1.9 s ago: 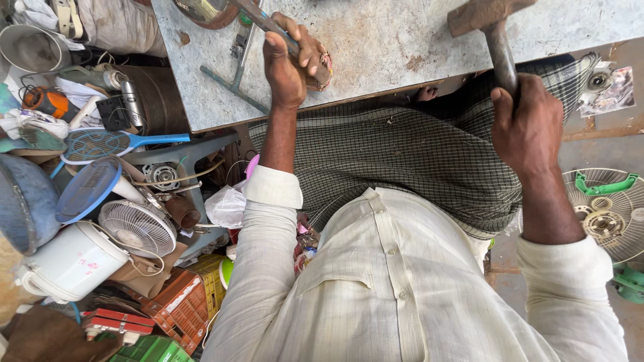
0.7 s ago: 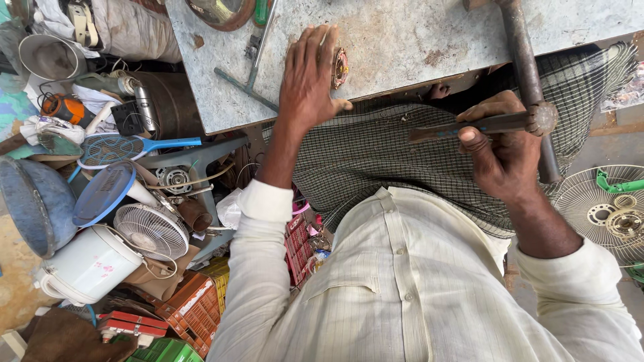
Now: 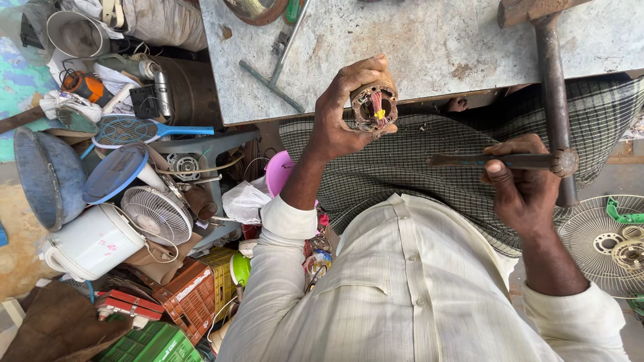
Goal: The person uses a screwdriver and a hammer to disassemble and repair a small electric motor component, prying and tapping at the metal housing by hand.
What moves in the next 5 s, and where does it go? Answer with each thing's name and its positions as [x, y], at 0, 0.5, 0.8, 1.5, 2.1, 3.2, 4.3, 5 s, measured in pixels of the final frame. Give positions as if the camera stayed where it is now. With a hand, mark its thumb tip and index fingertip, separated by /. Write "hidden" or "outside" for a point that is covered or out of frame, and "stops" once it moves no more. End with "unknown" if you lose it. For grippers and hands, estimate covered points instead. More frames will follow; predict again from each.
rusty sledge hammer with metal handle: [550, 70] [550, 70] [550, 70] [550, 70] [550, 70] [550, 70] [516, 99] [488, 91]
steel chisel with blue paint: [503, 161] [503, 162] [503, 163] [506, 163] [446, 98] [409, 86] [422, 58] [443, 36]
small motor stator with copper windings: [373, 103] [365, 107] [362, 106] [374, 84] [376, 84] [384, 93] hidden hidden
left hand: [398, 134]/[376, 77] [391, 146]/[371, 74] [387, 145]/[368, 73] [393, 118]/[384, 55] [392, 122]/[385, 46] [401, 86]/[403, 65] [410, 76]/[403, 62] [416, 79]/[408, 50]
right hand: [490, 161]/[495, 153] [491, 163]/[493, 155] [490, 163]/[494, 156] [491, 163]/[497, 152] [420, 105]/[442, 88] [399, 86]/[395, 69] [500, 159]/[510, 101] [513, 206]/[561, 182]

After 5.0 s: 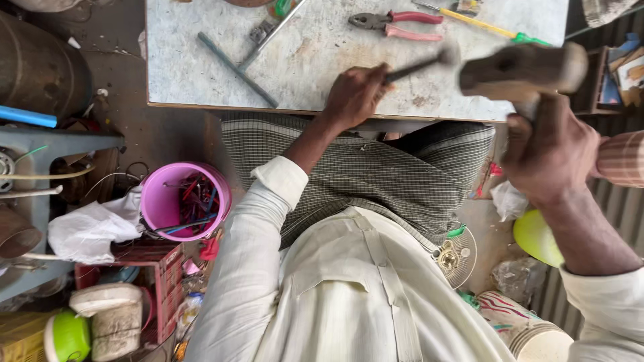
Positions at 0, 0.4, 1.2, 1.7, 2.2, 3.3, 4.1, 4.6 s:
rusty sledge hammer with metal handle: [525, 88] [626, 192] [511, 84] [517, 89] stops
steel chisel with blue paint: [413, 67] [387, 54] [281, 118] [285, 126] [312, 112] [446, 128] [457, 93] [453, 78]
left hand: [387, 96]/[383, 72] [388, 88]/[390, 73] [328, 117]/[317, 108] [326, 116]/[320, 110] [348, 110]/[345, 102] [365, 108]/[383, 78] [366, 109]/[374, 75] [360, 109]/[384, 66]
right hand: [552, 157]/[564, 145] [558, 150]/[567, 148] [478, 79]/[489, 71] [344, 132]/[373, 79] [391, 112]/[371, 86] [435, 128]/[449, 119] [439, 96]/[451, 88] [444, 82]/[440, 79]

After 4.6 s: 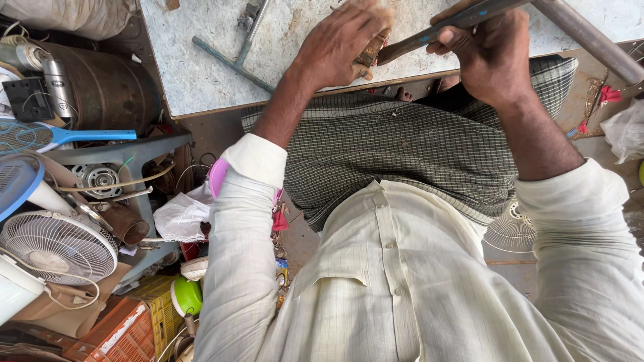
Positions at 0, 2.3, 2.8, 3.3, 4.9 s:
rusty sledge hammer with metal handle: [582, 32] [582, 32] [566, 50] [557, 60] [640, 41]
steel chisel with blue paint: [458, 22] [402, 22] [402, 9] [407, 8] [417, 28]
small motor stator with copper windings: [369, 48] hidden hidden hidden [383, 30]
left hand: [365, 75]/[382, 18] [395, 52]/outside [402, 32]/outside [402, 53]/[395, 25] [407, 62]/[409, 54]
right hand: [444, 30]/[442, 27] [426, 11]/[421, 14] unknown

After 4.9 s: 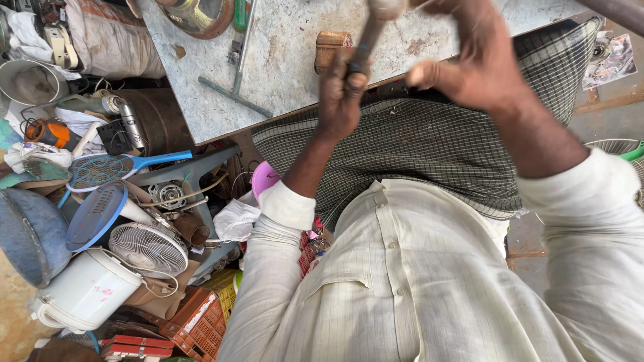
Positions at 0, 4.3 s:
steel chisel with blue paint: [366, 42] [372, 11]
left hand: [357, 80]/[370, 65] [371, 54]/[358, 11]

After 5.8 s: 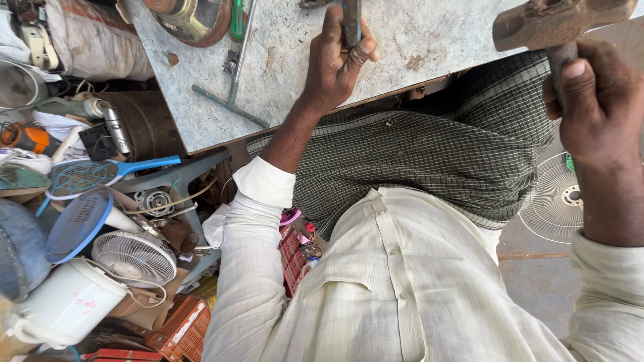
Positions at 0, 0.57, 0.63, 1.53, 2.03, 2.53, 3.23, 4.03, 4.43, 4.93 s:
rusty sledge hammer with metal handle: [562, 52] [544, 51] [541, 49] [591, 3] outside hidden hidden hidden hidden hidden
steel chisel with blue paint: [351, 18] [389, 5] [387, 3] [465, 71] [452, 37] [458, 38] stops
small motor stator with copper windings: hidden [351, 57] [351, 57] [351, 57] [351, 57] [346, 60] [341, 76] [337, 73] [329, 64] [327, 66]
long yellow screwdriver with green handle: hidden hidden hidden hidden hidden [520, 57] [415, 121] [410, 121] [399, 121] [414, 102]
left hand: [371, 46]/[366, 17] [362, 44]/[373, 28] [363, 42]/[372, 26] [417, 82]/[419, 71] [435, 37]/[444, 25] [342, 95]/[356, 32] [356, 97]/[336, 49] [368, 99]/[331, 56] [339, 51]/[331, 54] [332, 62]/[335, 56]
right hand: [574, 66]/[559, 63] [539, 60]/[541, 54] [537, 58]/[550, 47] unknown

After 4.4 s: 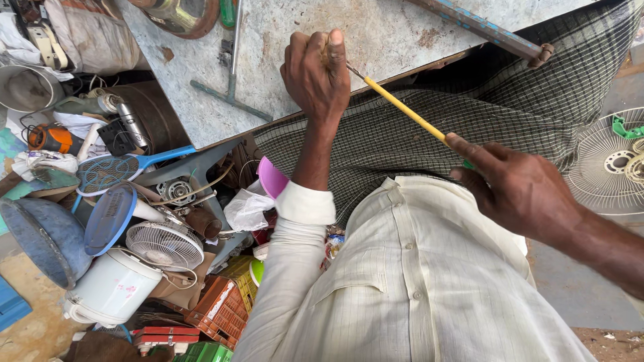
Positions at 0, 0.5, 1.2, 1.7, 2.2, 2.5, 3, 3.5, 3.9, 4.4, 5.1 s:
small motor stator with copper windings: [330, 60] [327, 67] [314, 64] [307, 65] [309, 70] [304, 65] [312, 82] [310, 84] [307, 80] [300, 75] [305, 68]
long yellow screwdriver with green handle: [413, 115] [429, 92] [422, 103] [417, 112] [422, 111] [416, 111] [432, 112] [438, 117] [438, 116] [436, 109] [432, 107]
left hand: [341, 42]/[332, 42] [334, 58]/[337, 46] [292, 53]/[312, 41] [272, 56]/[303, 44] [282, 61]/[306, 48] [278, 55]/[305, 43] [302, 93]/[312, 74] [310, 105]/[315, 80] [301, 96]/[313, 70] [287, 89]/[307, 58] [277, 44]/[311, 36]
right hand: [460, 174]/[449, 136] [503, 121]/[479, 96] [513, 170]/[478, 134] [488, 158]/[461, 132] [497, 169]/[471, 136] [489, 162]/[465, 136] [509, 155]/[482, 138] [515, 158]/[491, 139] [515, 152]/[487, 136] [507, 149]/[485, 132] [496, 146]/[478, 127]

